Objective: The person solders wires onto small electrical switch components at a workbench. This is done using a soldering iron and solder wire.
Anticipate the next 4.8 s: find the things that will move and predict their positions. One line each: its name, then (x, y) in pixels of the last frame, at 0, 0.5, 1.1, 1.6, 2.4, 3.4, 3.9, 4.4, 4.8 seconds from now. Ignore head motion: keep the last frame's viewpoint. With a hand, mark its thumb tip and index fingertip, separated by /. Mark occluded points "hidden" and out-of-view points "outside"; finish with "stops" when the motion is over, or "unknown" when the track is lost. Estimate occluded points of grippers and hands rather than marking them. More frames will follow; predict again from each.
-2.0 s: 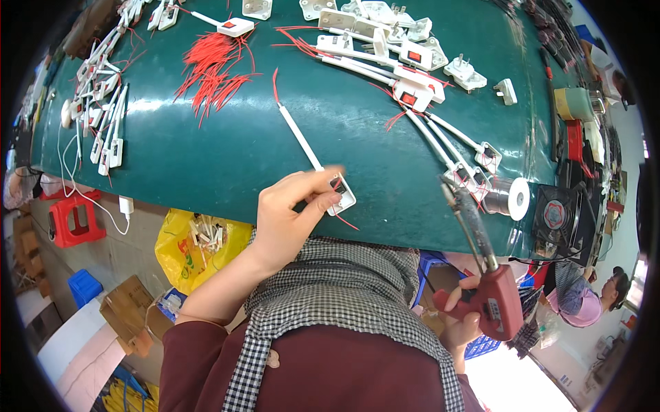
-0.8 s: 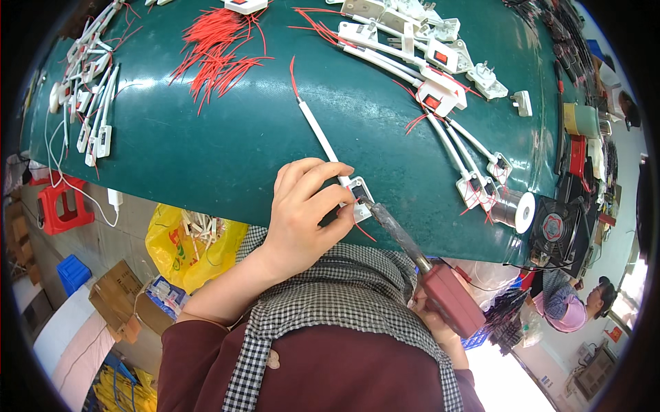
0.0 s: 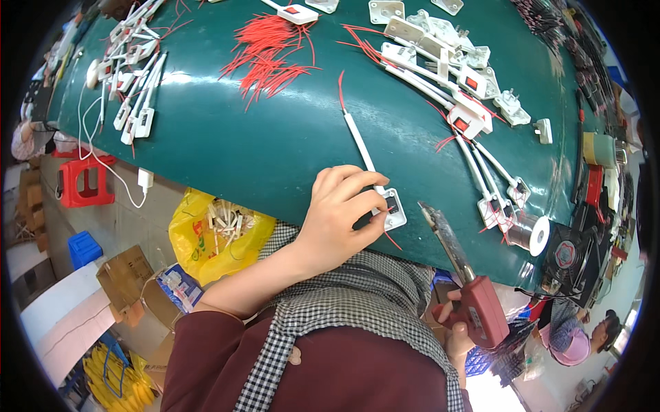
red soldering gun: (473, 289) (470, 291) (446, 284) (460, 287) (483, 286) (475, 292) (454, 297) (452, 296) (447, 297)
white switch housing with stem: (369, 166) (365, 165) (365, 165) (366, 166) (389, 172) (389, 172) (381, 163) stops
left hand: (375, 217)/(377, 210) (368, 209)/(370, 206) (370, 213)/(371, 208) (372, 214)/(374, 209) (350, 137)/(347, 126) (358, 167)/(357, 160) (383, 217)/(381, 216) (382, 220)/(381, 220) (384, 220)/(379, 221)
right hand: (453, 331)/(464, 284) (452, 329)/(462, 280) (424, 310)/(445, 281) (446, 326)/(450, 284) (465, 324)/(476, 281) (458, 331)/(466, 282) (434, 333)/(455, 289) (430, 332)/(451, 293) (423, 324)/(441, 296)

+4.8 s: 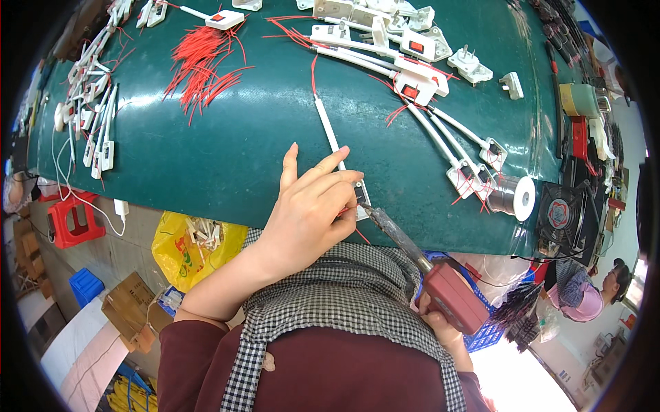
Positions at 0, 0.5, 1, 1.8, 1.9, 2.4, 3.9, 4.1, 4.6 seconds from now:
red soldering gun: (436, 277) (451, 277) (464, 274) (440, 277) (440, 277) (448, 277) (503, 272) (505, 269) (509, 278)
white switch housing with stem: (335, 148) (336, 149) (342, 160) (341, 157) (341, 157) (341, 156) (399, 153) stops
white switch housing with stem: (384, 59) (384, 59) (384, 59) (384, 59) (384, 59) (384, 59) (384, 59) (384, 59) (375, 98)
short red wire: hidden hidden (353, 201) hidden hidden hidden (407, 197) stops
left hand: (347, 207)/(341, 210) (346, 208)/(342, 209) (342, 208)/(341, 202) (353, 209)/(352, 213) (352, 209)/(352, 213) (355, 210)/(353, 211) (360, 169)/(376, 156) (306, 96)/(316, 80) (349, 91)/(381, 82)
right hand: (416, 308)/(430, 277) (438, 319)/(439, 270) (448, 316)/(460, 261) (424, 319)/(441, 267) (423, 318)/(441, 266) (436, 317)/(442, 265) (487, 305)/(496, 264) (489, 303)/(500, 261) (494, 310)/(501, 275)

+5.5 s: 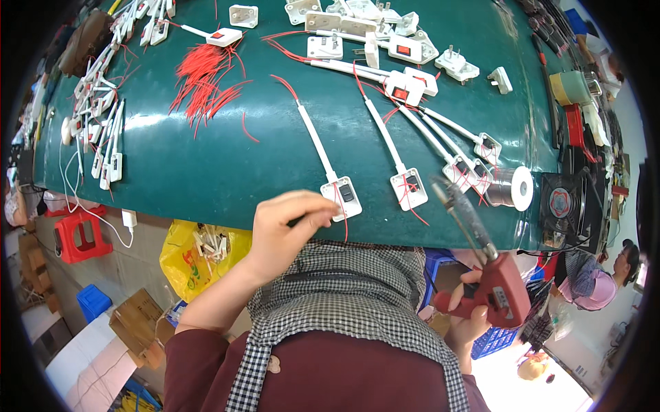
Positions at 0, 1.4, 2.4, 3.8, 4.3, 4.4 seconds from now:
red soldering gun: (496, 269) (441, 278) (454, 273) (439, 274) (435, 277) (441, 277)
short red wire: (245, 130) (245, 130) (245, 130) (344, 208) hidden hidden
left hand: (332, 221)/(337, 214) (340, 208)/(339, 202) (289, 170)/(286, 159) (343, 208)/(343, 205) unknown
right hand: (482, 312)/(484, 261) (417, 320)/(440, 273) (441, 317)/(441, 270) (424, 318)/(439, 263) (412, 310)/(427, 279) (416, 314)/(435, 272)

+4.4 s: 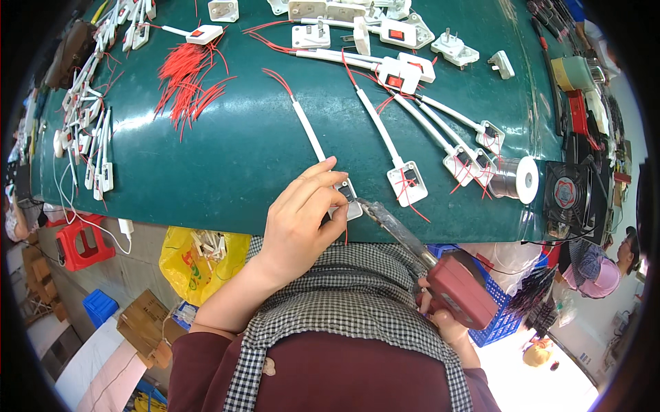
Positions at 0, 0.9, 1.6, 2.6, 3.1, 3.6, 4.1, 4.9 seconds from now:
red soldering gun: (442, 272) (547, 331) (555, 328) (546, 323) (545, 315) (558, 310) (564, 288) (570, 278)
white switch housing with stem: hidden (329, 148) (418, 126) (411, 144) stops
white switch housing with stem: (363, 63) (363, 63) (363, 63) (363, 63) (384, 39) (349, 79) (303, 143) (318, 125)
white switch housing with stem: (370, 29) (370, 29) (370, 29) hidden hidden hidden (293, 123) (314, 123)
white plug cover with prongs: (310, 36) (310, 36) (310, 36) hidden hidden (286, 34) stops
white plug cover with prongs: (362, 37) (362, 37) (362, 37) hidden hidden hidden (286, 57) (262, 60)
right hand: (417, 310)/(436, 266) (526, 330)/(542, 309) (550, 324)/(560, 321) (533, 324)/(542, 316) (537, 319)/(544, 312) (545, 289)/(563, 280) (535, 242)/(554, 223) (545, 291)/(567, 273)

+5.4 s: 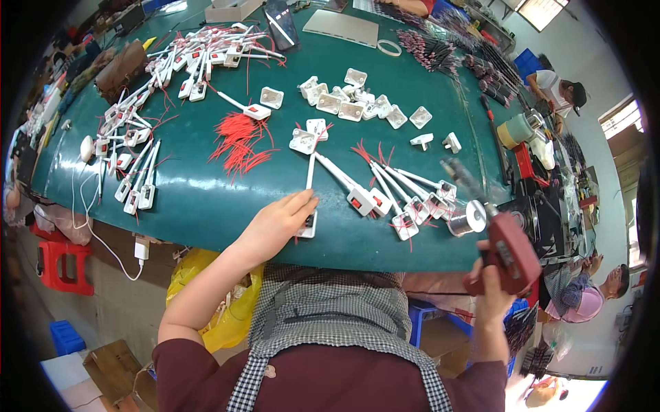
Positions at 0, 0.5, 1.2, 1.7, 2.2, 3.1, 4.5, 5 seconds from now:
red soldering gun: (502, 233) (491, 266) (498, 271) (490, 275) (484, 272) (440, 290) (441, 300) (463, 283)
white switch housing with stem: (359, 188) (359, 188) (359, 232) (352, 212) (350, 214) (342, 209) (342, 212) (359, 217)
white switch housing with stem: (343, 182) (338, 190) (326, 192) stops
left hand: (298, 223)/(315, 200) (326, 216)/(344, 210) (366, 228)/(374, 233) (351, 262)/(368, 256) (354, 265)/(361, 259) (349, 248)/(350, 246) (352, 252)/(352, 251) (372, 258)/(382, 236)
right hand: (487, 266)/(494, 240) (475, 292)/(482, 268) (486, 292)/(492, 274) (482, 299)/(483, 277) (476, 300)/(481, 271) (436, 320)/(428, 298) (429, 326)/(429, 305) (456, 311)/(453, 284)

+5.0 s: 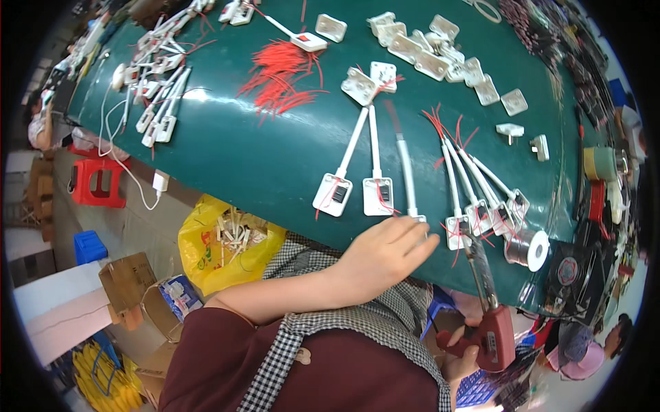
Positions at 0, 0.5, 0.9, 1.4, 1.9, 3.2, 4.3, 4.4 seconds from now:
red soldering gun: (492, 319) (492, 318) (484, 325) (460, 323) (452, 318) (486, 317) (493, 326) (488, 324)
white switch housing with stem: (410, 196) (426, 189) (426, 189) (422, 185) (420, 186) (425, 188) (476, 186) (476, 186)
short red wire: hidden hidden (324, 84) (416, 229) (417, 229) hidden hidden hidden
left hand: (408, 251)/(429, 231) (316, 87)/(311, 77) (319, 84)/(322, 79) (406, 227)/(410, 225) (405, 227)/(407, 227) (401, 233)/(430, 214) (372, 194)/(376, 189) (371, 194)/(375, 189)
right hand: (470, 351)/(482, 311) (473, 350)/(479, 317) (460, 351)/(474, 323) (436, 354)/(464, 315) (425, 349)/(453, 309) (460, 347)/(476, 310) (471, 355)/(487, 318) (466, 354)/(483, 316)

